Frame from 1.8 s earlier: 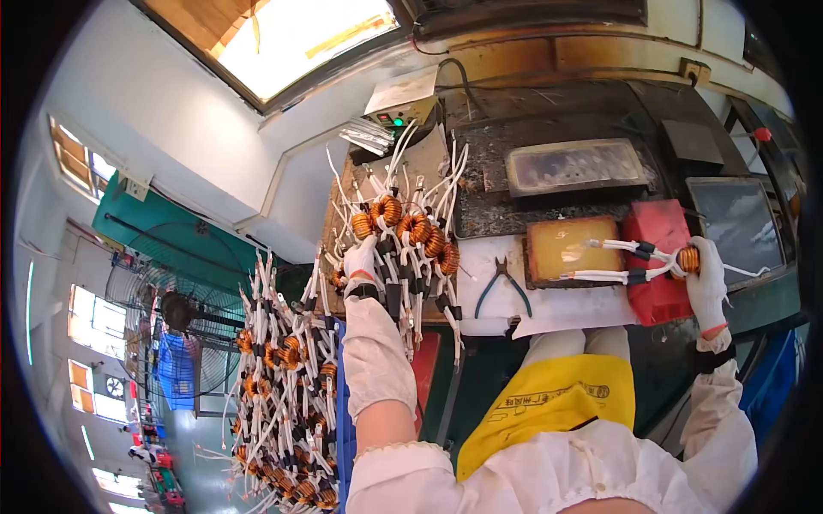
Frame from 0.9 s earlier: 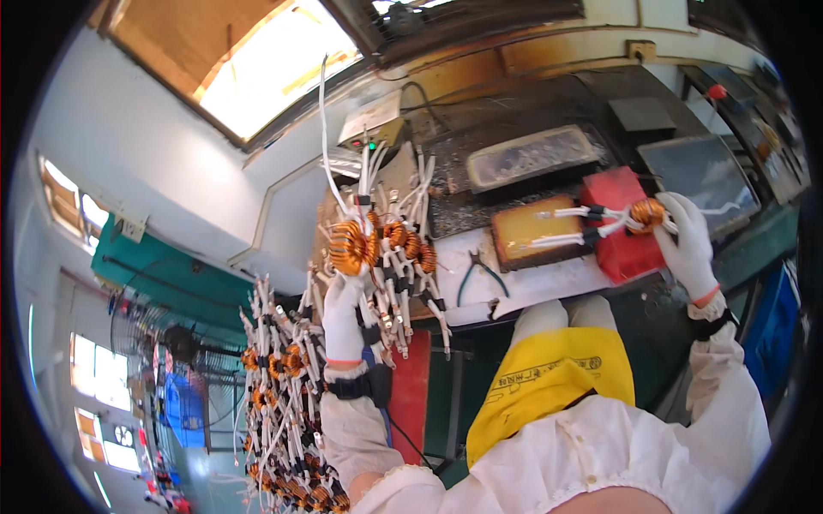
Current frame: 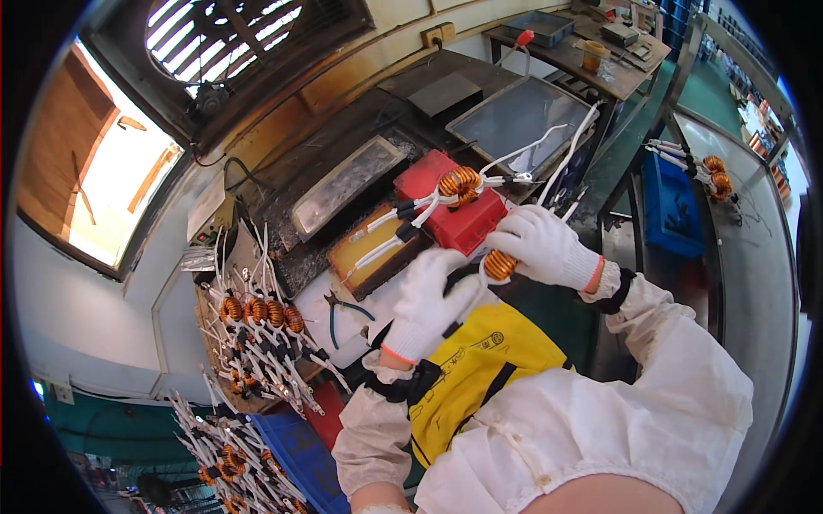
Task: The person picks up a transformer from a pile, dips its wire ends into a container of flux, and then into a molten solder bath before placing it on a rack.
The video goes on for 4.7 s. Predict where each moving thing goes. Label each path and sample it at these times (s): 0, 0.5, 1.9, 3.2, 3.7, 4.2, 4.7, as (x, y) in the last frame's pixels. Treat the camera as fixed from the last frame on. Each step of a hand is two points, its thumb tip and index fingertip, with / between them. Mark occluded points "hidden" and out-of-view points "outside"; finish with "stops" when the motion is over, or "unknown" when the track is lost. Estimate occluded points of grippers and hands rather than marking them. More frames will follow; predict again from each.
copper toroidal transformer with white leads: (459, 185) (458, 185) (437, 176) stops
copper toroidal transformer with white leads: (500, 263) (470, 216) (451, 194) stops
left hand: (469, 282)/(460, 261) (441, 212)/(432, 198) (425, 202)/(416, 185) (393, 209)/(382, 204) (409, 240)/(374, 203) (371, 255)/(351, 244) (385, 237)/(381, 215)
right hand: (514, 260)/(494, 242) (485, 220)/(466, 196) (459, 192)/(433, 153) (462, 192)/(440, 159) stops

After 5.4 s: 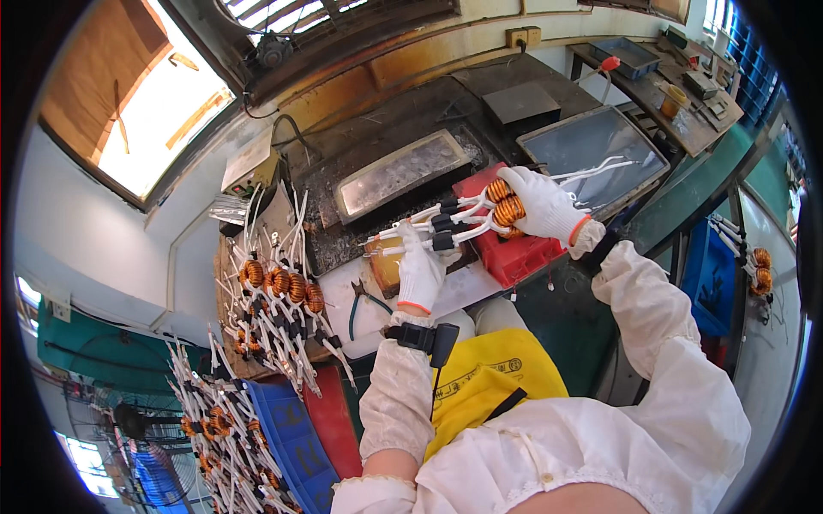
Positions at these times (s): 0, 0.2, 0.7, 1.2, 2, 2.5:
left hand: (397, 221)/(431, 215) (402, 229)/(434, 225) (479, 221)/(473, 206) stops

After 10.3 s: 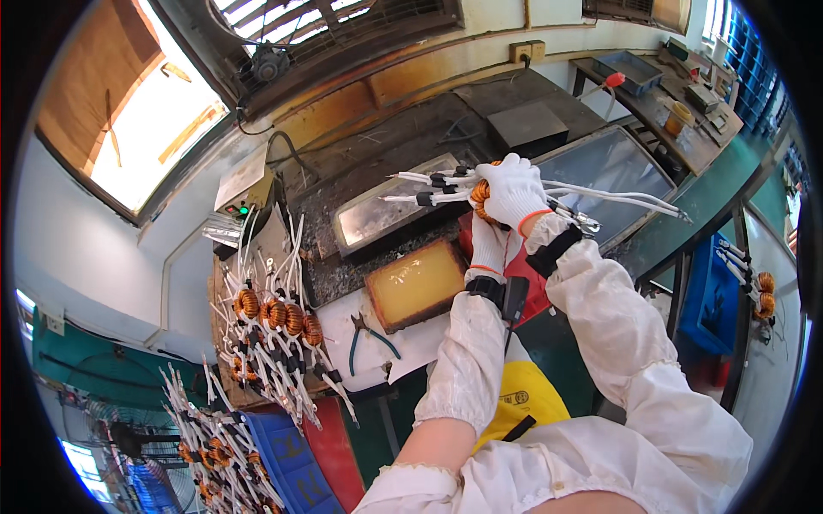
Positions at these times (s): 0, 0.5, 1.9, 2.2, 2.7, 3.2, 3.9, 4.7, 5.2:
copper toroidal transformer with white leads: (496, 175) (493, 177) (457, 168) (461, 163) (478, 175) (475, 177) (477, 177) (484, 166) (519, 170)
copper toroidal transformer with white leads: (484, 197) (483, 197) (460, 185) (463, 181) (479, 192) (475, 194) (478, 194) (485, 182) (510, 188)
right hand: (489, 198)/(488, 177) (484, 194)/(487, 175) (461, 166)/(465, 158) (471, 157)/(473, 151) (484, 171)/(485, 165) (478, 172)/(480, 166) (479, 173)/(483, 167) (487, 165)/(495, 158) (523, 181)/(527, 167)

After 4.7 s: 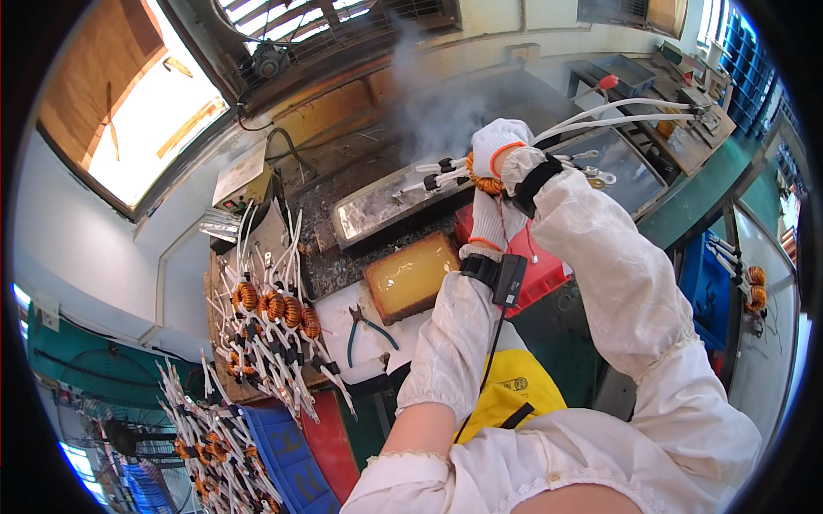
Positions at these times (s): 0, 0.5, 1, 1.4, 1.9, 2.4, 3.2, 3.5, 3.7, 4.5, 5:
copper toroidal transformer with white leads: (484, 162) (517, 166) (549, 209) (549, 214) (554, 214) (619, 202) (664, 263) (662, 267) (661, 270) (652, 252) (658, 250)
copper toroidal transformer with white leads: (485, 177) (508, 183) (521, 225) (513, 232) (518, 234) (509, 239) (506, 239) (505, 240) (505, 241) (512, 240) (515, 241)
left hand: (484, 169)/(507, 159) (508, 177)/(531, 172) (500, 205)/(521, 203) (497, 211)/(520, 211) (498, 214)/(521, 214) (487, 217)/(509, 218) (488, 215)/(513, 220) (488, 216)/(513, 223) (487, 217)/(512, 223) (495, 215)/(516, 222) (496, 216)/(516, 222)
right hand: (487, 161)/(494, 155) (521, 176)/(525, 163) (527, 232)/(543, 198) (538, 227)/(540, 197) (552, 226)/(553, 193) (624, 202)/(622, 180) (674, 262)/(666, 238) (671, 265)/(660, 247) (671, 269)/(660, 248) (656, 255)/(656, 245) (661, 252)/(661, 241)

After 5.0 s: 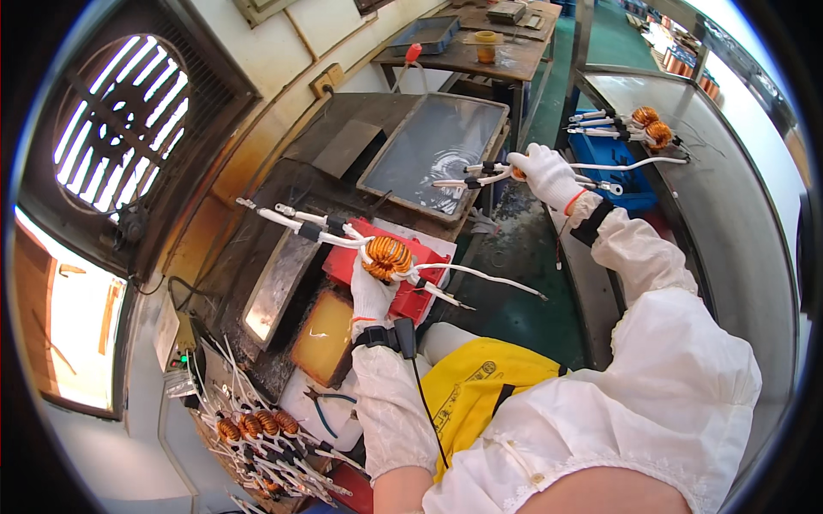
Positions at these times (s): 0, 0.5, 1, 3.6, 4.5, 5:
copper toroidal transformer with white leads: (519, 171) (652, 161) (687, 193) hidden hidden hidden
copper toroidal transformer with white leads: (387, 258) (374, 258) (367, 261) hidden hidden hidden
left hand: (357, 250)/(377, 242) (347, 248)/(373, 241) (343, 249)/(366, 244) outside stops
right hand: (523, 171)/(517, 161) (651, 159)/(654, 143) (691, 191)/(693, 177) (326, 251)/(322, 252) (337, 255)/(333, 261) (337, 280)/(334, 288)

